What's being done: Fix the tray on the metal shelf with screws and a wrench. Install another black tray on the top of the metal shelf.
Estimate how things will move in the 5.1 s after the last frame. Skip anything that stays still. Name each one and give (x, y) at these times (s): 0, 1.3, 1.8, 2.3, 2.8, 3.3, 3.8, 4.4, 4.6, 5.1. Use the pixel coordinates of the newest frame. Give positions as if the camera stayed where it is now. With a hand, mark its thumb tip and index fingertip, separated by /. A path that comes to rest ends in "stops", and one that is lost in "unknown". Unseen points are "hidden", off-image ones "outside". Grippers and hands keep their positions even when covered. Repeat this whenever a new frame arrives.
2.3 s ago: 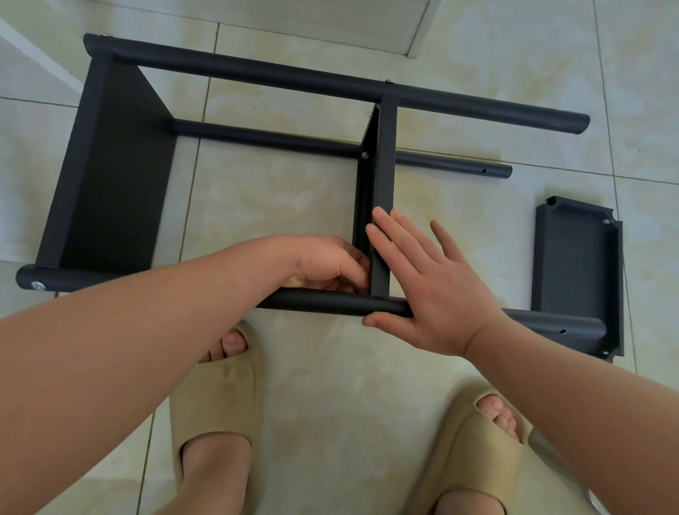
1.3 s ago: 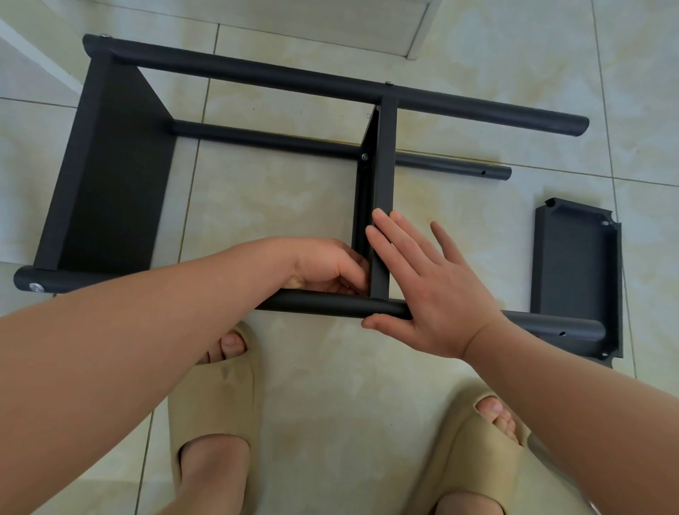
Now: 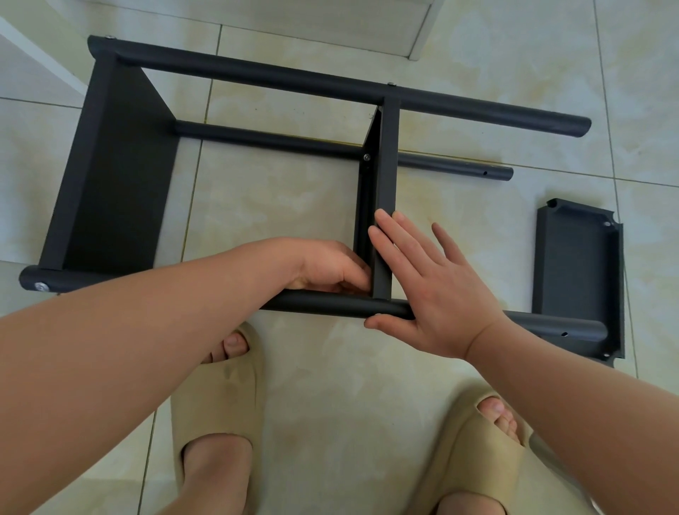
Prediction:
black metal shelf frame: (379, 198) (386, 214) (380, 216) (398, 200) outside outside outside (331, 36) (369, 85) (369, 85)
left hand: (369, 295)/(373, 298) (336, 266)/(335, 258) (457, 132)/(476, 82) (472, 20)/(488, 9) unknown
right hand: (364, 313)/(376, 228) (400, 312)/(410, 230) (473, 330)/(464, 256) (516, 322)/(507, 308) outside unknown

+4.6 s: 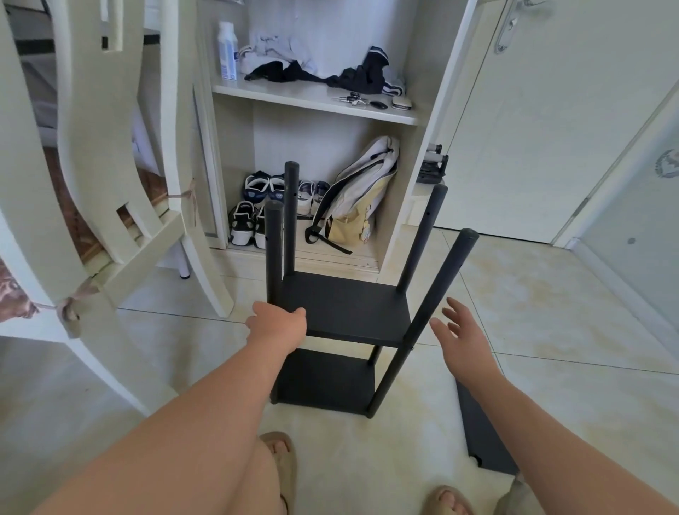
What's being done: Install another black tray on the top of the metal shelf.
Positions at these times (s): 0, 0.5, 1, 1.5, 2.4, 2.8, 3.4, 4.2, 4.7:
black tray with notched corners: (483, 430) (483, 430) (483, 430) (487, 420) (580, 384) (640, 262) (484, 78) (400, 158) (393, 123)
left hand: (298, 310)/(268, 310) (460, 397)/(441, 383) (484, 436)/(465, 414) (483, 441)/(484, 437) (542, 406)/(545, 405) (561, 311)/(582, 298) (346, 97)/outside (354, 165)/(353, 157) (334, 155)/(328, 151)
right hand: (434, 318)/(447, 296) (532, 402)/(545, 371) (538, 433)/(546, 413) (508, 425)/(523, 415) (647, 401)/(630, 408) outside (626, 47)/(573, 74) (478, 148)/(466, 162) (458, 181)/(471, 181)

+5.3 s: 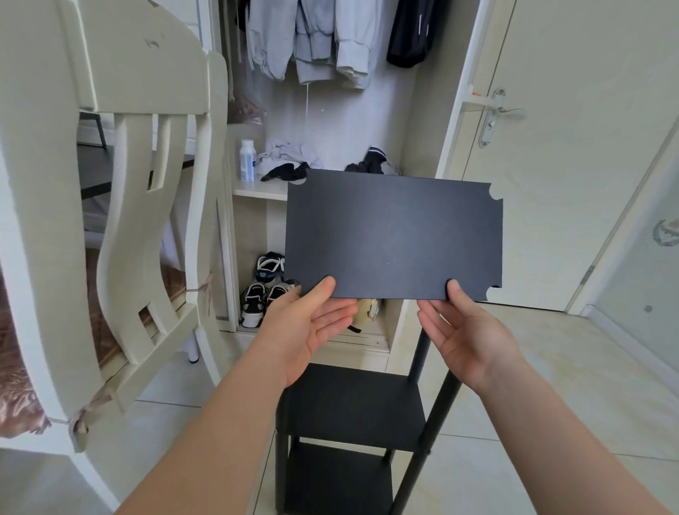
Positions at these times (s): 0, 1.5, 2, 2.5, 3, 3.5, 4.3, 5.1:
black metal shelf frame: (355, 407) (355, 407) (355, 407) (355, 407) (370, 411) stops
black tray with notched corners: (394, 236) (374, 298) (374, 301) (374, 301) (372, 302) (383, 310) (388, 302) (384, 304)
left hand: (335, 280)/(337, 281) (348, 312)/(342, 320) (346, 317)/(340, 327) (349, 315)/(347, 328) (363, 327)/(374, 339) (342, 309)/(347, 321) (353, 323)/(356, 334) (352, 334)/(356, 339)
right hand: (443, 282)/(434, 282) (415, 322)/(408, 333) (416, 329)/(409, 340) (432, 326)/(433, 360) (456, 325)/(456, 311) (435, 342)/(432, 363) (440, 324)/(431, 342) (436, 334)/(429, 342)

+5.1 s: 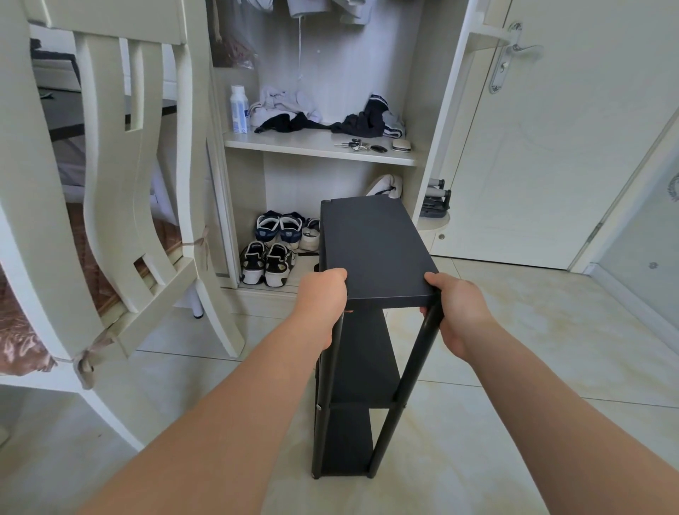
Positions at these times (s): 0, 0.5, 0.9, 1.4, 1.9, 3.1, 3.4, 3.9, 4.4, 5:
black metal shelf frame: (363, 359) (365, 362) (365, 363) (358, 366) (382, 357) (360, 363) (359, 364) (360, 363) (376, 371) (371, 372)
black tray with notched corners: (376, 247) (379, 250) (381, 250) (381, 249) (396, 248) (384, 257) (384, 258) (384, 257) (382, 257) (379, 254)
left hand: (343, 277)/(346, 283) (342, 277)/(342, 285) (342, 277)/(342, 283) (366, 286)/(337, 298) (380, 281)/(378, 304) (310, 247)/(285, 240) (310, 252)/(296, 245) (308, 252)/(295, 246) (375, 262)/(370, 285) (344, 250)/(350, 262)
right hand: (427, 277)/(420, 285) (427, 283)/(423, 290) (428, 283)/(424, 287) (423, 280)/(421, 286) (420, 264)/(418, 272) (460, 267)/(463, 277) (467, 261)/(462, 268) (463, 267)/(463, 271) (469, 267)/(466, 278) (434, 278)/(419, 302)

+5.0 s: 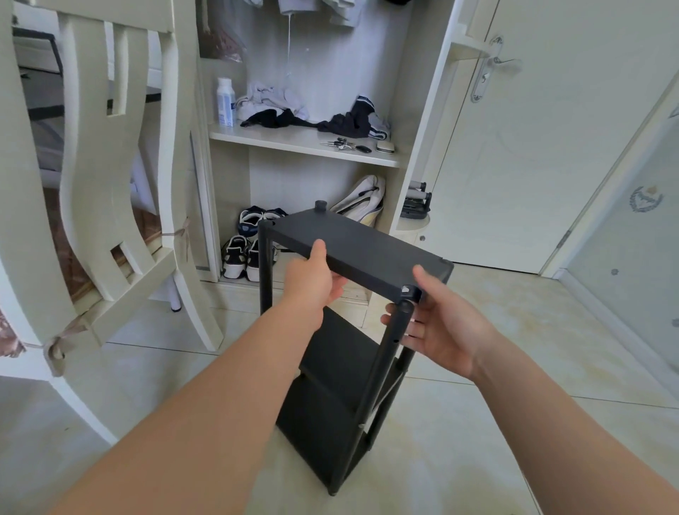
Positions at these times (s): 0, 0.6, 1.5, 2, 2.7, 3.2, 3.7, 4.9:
black metal shelf frame: (345, 359) (342, 365) (332, 362) stops
black tray with notched corners: (356, 247) (354, 245) (351, 243) stops
left hand: (323, 243)/(329, 255) (357, 261)/(364, 281) (350, 268)/(359, 292) (332, 245)/(354, 272) (350, 257)/(362, 268) (349, 261)/(362, 264) (348, 262)/(358, 263) (340, 266)/(354, 267)
right hand: (407, 270)/(393, 294) (418, 266)/(431, 263) (408, 263)/(410, 273) (378, 270)/(410, 243) (342, 296)/(359, 257) (341, 299)/(358, 257) (341, 296)/(357, 258) (340, 294)/(354, 266)

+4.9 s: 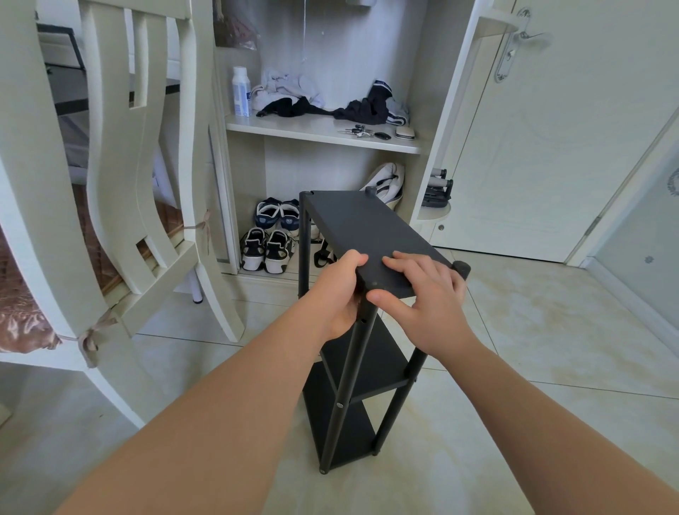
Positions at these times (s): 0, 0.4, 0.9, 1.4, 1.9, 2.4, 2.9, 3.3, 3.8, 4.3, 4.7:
black metal shelf frame: (363, 356) (364, 356) (363, 354) (362, 348) (368, 350) (370, 351) (369, 350) (370, 352) (372, 355) (373, 362) (381, 359)
black tray with notched corners: (373, 234) (375, 234) (372, 236) (380, 238) (385, 241) (386, 242) (386, 242) (387, 243) (381, 244) (379, 252) (387, 254)
left hand: (367, 258)/(382, 258) (369, 262)/(382, 261) (376, 260)/(376, 272) (366, 265)/(366, 273) (366, 259)/(367, 270) (367, 261)/(371, 271) (369, 258)/(372, 274) (369, 260)/(372, 271) (361, 252)/(370, 266) (372, 250)/(367, 271) (371, 258)/(362, 271)
right hand: (371, 287)/(382, 257) (377, 288)/(384, 259) (416, 270)/(424, 248) (452, 265)/(435, 280) (445, 270)/(440, 279) (447, 275)/(445, 281) (445, 273)/(441, 278) (447, 278)/(444, 281) (443, 276)/(444, 284) (442, 273)/(438, 285) (472, 274)/(464, 282)

